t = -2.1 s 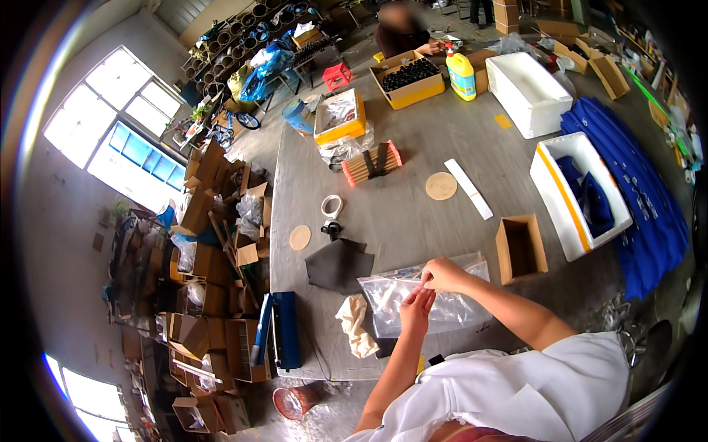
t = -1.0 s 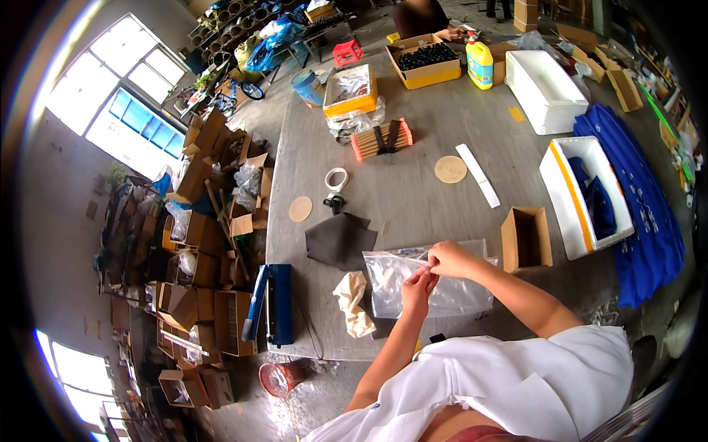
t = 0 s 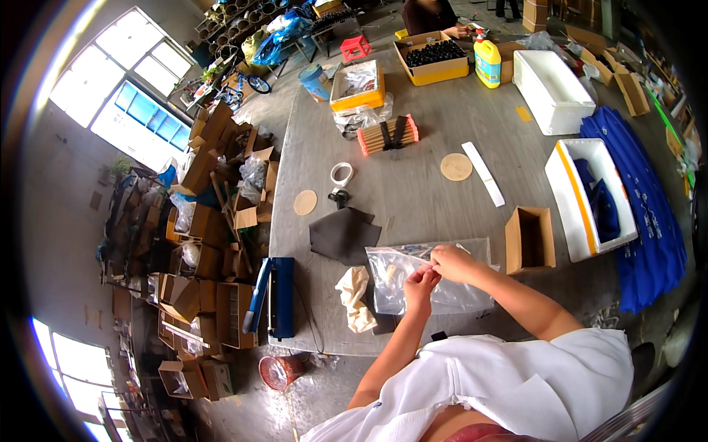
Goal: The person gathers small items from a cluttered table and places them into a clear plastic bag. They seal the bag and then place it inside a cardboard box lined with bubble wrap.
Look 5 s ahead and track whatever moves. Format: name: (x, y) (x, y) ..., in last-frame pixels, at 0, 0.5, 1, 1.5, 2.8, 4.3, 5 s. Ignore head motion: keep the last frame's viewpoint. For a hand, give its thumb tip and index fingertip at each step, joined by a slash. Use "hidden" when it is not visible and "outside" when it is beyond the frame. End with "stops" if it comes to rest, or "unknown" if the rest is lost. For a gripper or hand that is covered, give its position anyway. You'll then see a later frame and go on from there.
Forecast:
left hand: (430, 269)/(432, 267) (429, 269)/(434, 270) (432, 263)/(439, 268) (442, 266)/(447, 273) (423, 283)/(416, 259) (423, 274)/(419, 247) (414, 268)/(408, 245)
right hand: (436, 265)/(438, 263) (436, 265)/(440, 257) (435, 264)/(438, 261) (441, 241)/(444, 238) (463, 276)/(470, 248) (444, 272)/(451, 245) (463, 269)/(470, 242)

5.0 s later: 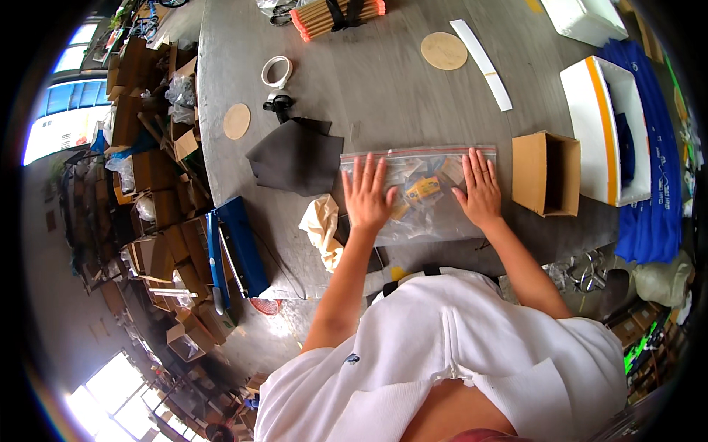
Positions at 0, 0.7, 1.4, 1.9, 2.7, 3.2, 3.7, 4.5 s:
clear zip bag with small parts: (420, 196) (422, 196) (418, 199) (414, 202) (423, 195) (418, 191) (421, 190) (364, 322)
left hand: (395, 189)/(384, 160) (388, 184)/(377, 160) (359, 163)/(351, 155) (356, 170)/(355, 166) (353, 168)/(345, 159) (388, 194)/(371, 167) (358, 224)/(341, 208) (371, 335)/(367, 331)
right hand: (457, 187)/(468, 155) (462, 189)/(469, 156) (380, 170)/(376, 154) (364, 170)/(365, 164) (483, 153)/(485, 139) unknown

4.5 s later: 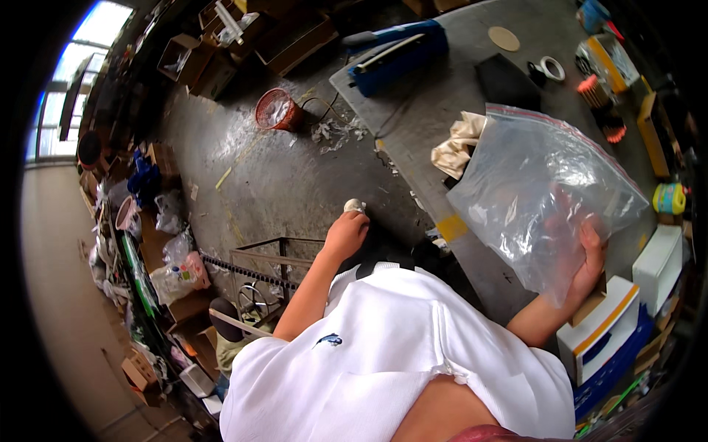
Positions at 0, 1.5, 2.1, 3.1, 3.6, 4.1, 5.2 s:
clear zip bag with small parts: (542, 197) (278, 11) outside outside outside hidden hidden
left hand: (364, 227)/(365, 220) outside outside outside outside outside unknown
right hand: (586, 227)/(575, 219) (292, 5)/(294, 5) outside outside outside unknown

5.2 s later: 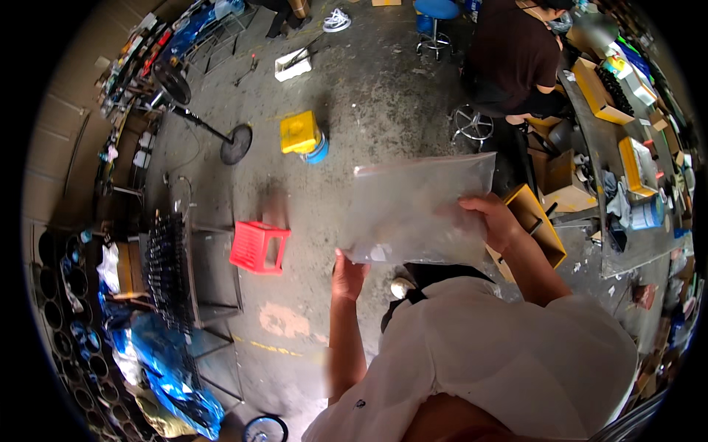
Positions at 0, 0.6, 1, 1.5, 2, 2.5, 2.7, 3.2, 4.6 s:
clear zip bag with small parts: (420, 210) (371, 82) (374, 34) outside outside outside outside (441, 17) outside
left hand: (337, 252)/(353, 242) (319, 149)/(327, 149) (331, 87)/(337, 93) (349, 34)/(345, 36) (352, 43)/(351, 45) (347, 24)/(346, 26) (339, 15)/(338, 17) (351, 3)/(349, 5) (344, 40)/(344, 41)
right hand: (464, 200)/(448, 201) (387, 67)/(382, 73) (391, 26)/(386, 32) outside outside outside (442, 15)/(442, 18) (454, 39)/(454, 43) (390, 0)/(390, 2)

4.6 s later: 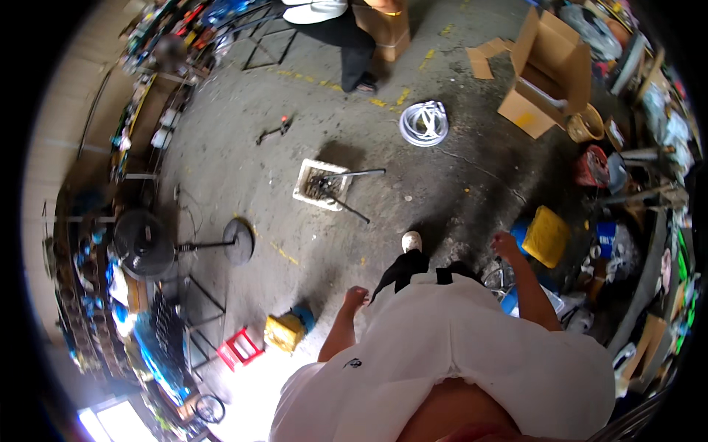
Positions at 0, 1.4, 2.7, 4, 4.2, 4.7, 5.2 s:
left hand: (366, 292)/(366, 292) (421, 126)/(418, 129) (421, 93)/(418, 96) outside outside outside outside
right hand: (493, 243)/(492, 243) (537, 195)/(535, 195) (525, 62)/(523, 64) outside outside outside outside

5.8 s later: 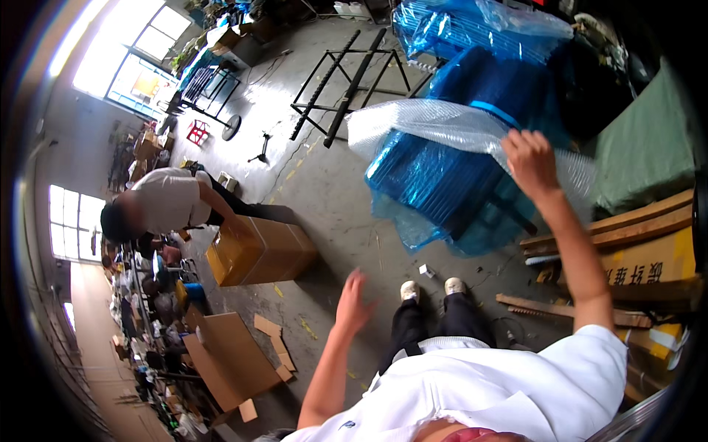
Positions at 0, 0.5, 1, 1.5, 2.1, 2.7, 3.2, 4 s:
sheet of clear bubble wrap: (465, 130) (426, 64) (205, 273) (286, 407) (249, 427) (228, 437) (245, 425) (248, 434)
left hand: (375, 301)/(365, 279) (379, 200)/(342, 161) (321, 397)/(312, 374) outside outside outside outside outside

